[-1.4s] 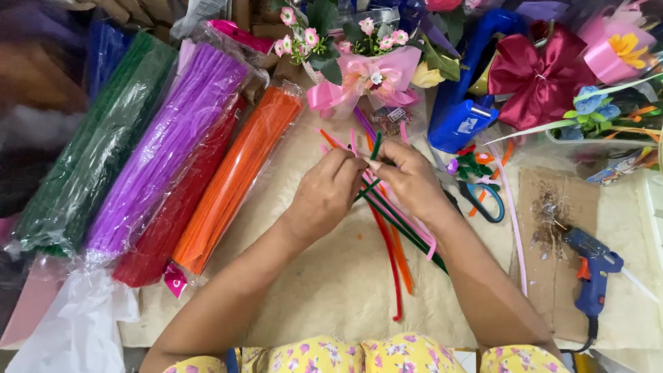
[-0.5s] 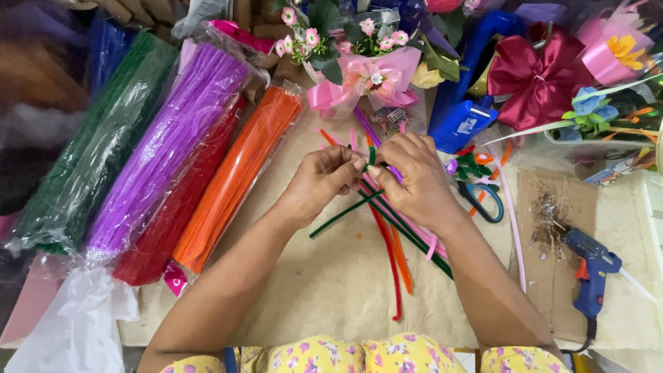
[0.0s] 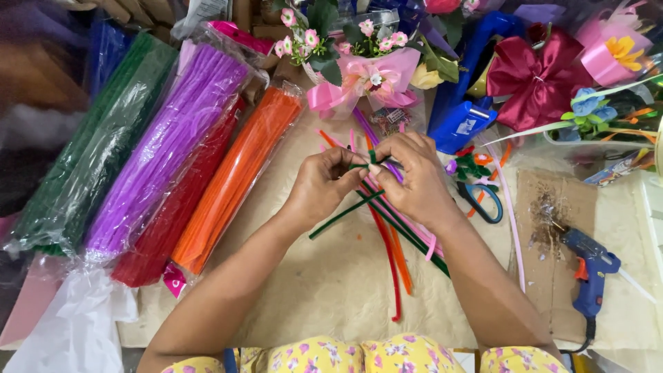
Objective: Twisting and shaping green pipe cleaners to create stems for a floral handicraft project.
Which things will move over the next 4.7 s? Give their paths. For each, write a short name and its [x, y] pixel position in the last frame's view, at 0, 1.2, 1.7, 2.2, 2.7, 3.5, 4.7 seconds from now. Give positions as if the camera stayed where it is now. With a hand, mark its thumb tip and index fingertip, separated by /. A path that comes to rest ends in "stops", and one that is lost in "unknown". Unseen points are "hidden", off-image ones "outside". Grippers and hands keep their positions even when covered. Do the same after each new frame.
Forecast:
short green pipe cleaner piece: [369, 164] [372, 164] [379, 163] [366, 159] [373, 170] [378, 163] [387, 166]
left hand: [365, 171]/[366, 164] [364, 168]/[367, 149] [370, 169]/[374, 157] [353, 153]/[357, 161] [362, 166]/[362, 170] [368, 171]/[370, 175] [368, 174]/[376, 175]
right hand: [370, 168]/[377, 164] [377, 174]/[381, 170] [384, 154]/[379, 159] [374, 167]/[366, 165] [365, 175]/[362, 160] [383, 173]/[379, 162] [380, 171]/[371, 169]

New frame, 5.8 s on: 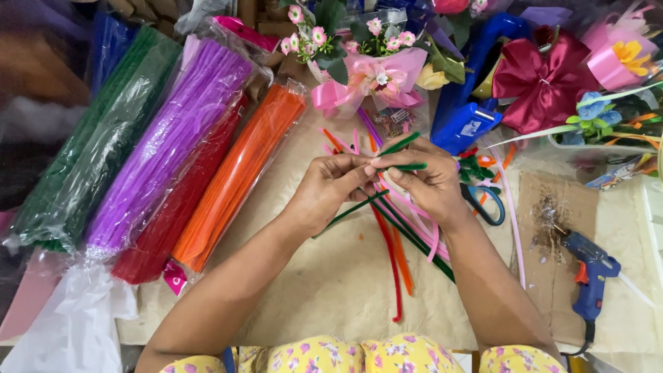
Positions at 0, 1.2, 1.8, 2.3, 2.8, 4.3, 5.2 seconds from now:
short green pipe cleaner piece: [387, 161] [382, 171] [383, 179] [381, 183] [381, 180] [379, 168] [380, 158]
left hand: [373, 167]/[380, 163] [371, 171]/[371, 170] [367, 182]/[366, 180] [369, 187]/[369, 187] [370, 191]/[372, 185] [368, 180]/[371, 177] [371, 172]/[374, 168]
right hand: [387, 170]/[376, 162] [373, 173]/[365, 159] [370, 181]/[368, 174] [370, 187]/[371, 183] [374, 184]/[375, 180] [380, 172]/[375, 174] [378, 163]/[381, 168]

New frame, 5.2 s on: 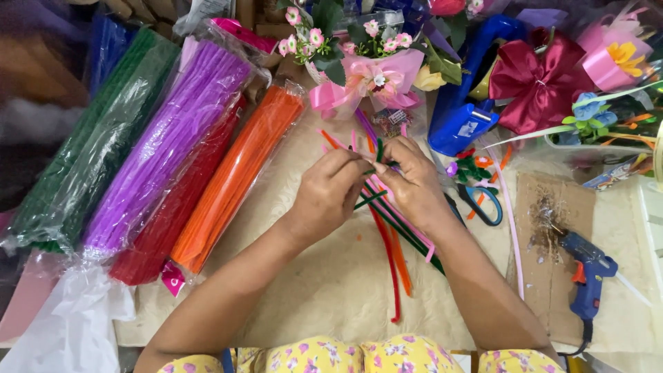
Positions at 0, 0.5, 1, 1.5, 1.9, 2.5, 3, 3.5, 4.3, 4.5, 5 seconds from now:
short green pipe cleaner piece: [377, 159] [372, 157] [366, 160] [368, 169] [371, 172] [372, 181] [373, 185] [365, 164] [365, 161] [364, 159] [358, 164]
left hand: [368, 172]/[372, 168] [358, 162]/[362, 164] [362, 165]/[363, 174] [370, 169]/[366, 145] [363, 169]/[370, 160] [363, 181]/[368, 176] [367, 184]/[371, 182] [359, 160]/[362, 161] [359, 158]/[360, 157] [358, 156]/[361, 153] [352, 165]/[352, 166]
right hand: [376, 163]/[378, 168] [380, 158]/[383, 157] [374, 167]/[374, 162] [376, 175]/[375, 171] [374, 173]/[379, 168] [381, 171]/[386, 174] [379, 173]/[387, 178] [376, 166]/[376, 180] [363, 165]/[366, 173] [364, 164]/[366, 174] [363, 171]/[362, 169]

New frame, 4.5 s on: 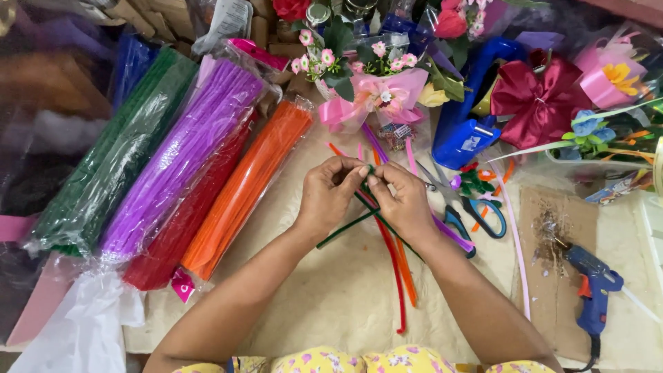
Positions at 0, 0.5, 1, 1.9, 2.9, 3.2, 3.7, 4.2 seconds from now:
short green pipe cleaner piece: [370, 171] [364, 176] [355, 189] [351, 196] [351, 190] [349, 190] stops
left hand: [364, 168]/[367, 165] [358, 177]/[358, 178] [353, 193]/[355, 186] [347, 200]/[349, 192] [347, 192]/[348, 191] [349, 192]/[349, 194] [344, 190]/[346, 192] [344, 189]/[343, 191]
right hand: [370, 176]/[372, 185] [369, 183]/[368, 181] [362, 198]/[359, 195] [359, 202]/[357, 198] [349, 194]/[352, 186] [350, 192]/[356, 190] [349, 193]/[353, 195] [351, 195]/[352, 199]

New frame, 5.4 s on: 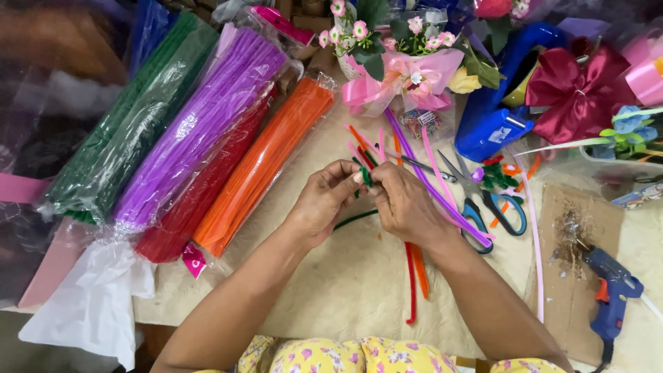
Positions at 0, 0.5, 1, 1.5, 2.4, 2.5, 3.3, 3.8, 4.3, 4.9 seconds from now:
left hand: [363, 175]/[364, 175] [354, 169]/[357, 170] [360, 170]/[361, 171] [362, 180]/[362, 186] [353, 167]/[357, 157] [353, 167]/[357, 160] [359, 174]/[359, 169] stops
right hand: [373, 185]/[371, 183] [377, 181]/[375, 184] [374, 177]/[366, 180] [373, 187]/[371, 193] [394, 162]/[381, 160] [380, 170]/[369, 166] [364, 190]/[357, 185] [377, 177]/[370, 178] [365, 187]/[365, 187] [367, 183]/[370, 193]

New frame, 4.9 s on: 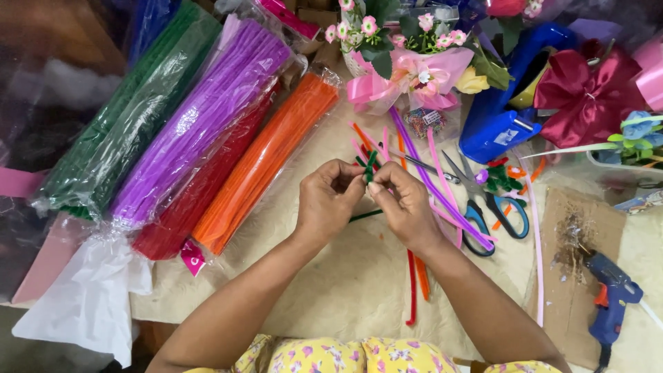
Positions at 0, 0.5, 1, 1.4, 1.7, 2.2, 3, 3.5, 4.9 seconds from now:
short green pipe cleaner piece: [369, 171] [371, 169] [385, 159] [395, 141] [398, 141] [399, 142] [398, 152] [400, 155] [387, 159]
left hand: [362, 179]/[364, 173] [363, 178]/[365, 171] [375, 169]/[379, 165] [385, 154]/[390, 147] [393, 151]/[395, 141] [391, 155]/[390, 145] [388, 158]/[390, 143] [393, 161]/[396, 146] [383, 163]/[387, 155]
right hand: [371, 184]/[374, 193] [377, 179]/[379, 184] [387, 171]/[391, 172] [397, 147]/[400, 150] [403, 149]/[401, 140] [403, 149]/[398, 153] [390, 156]/[387, 151] [416, 150]/[410, 151] [395, 159]/[393, 159]

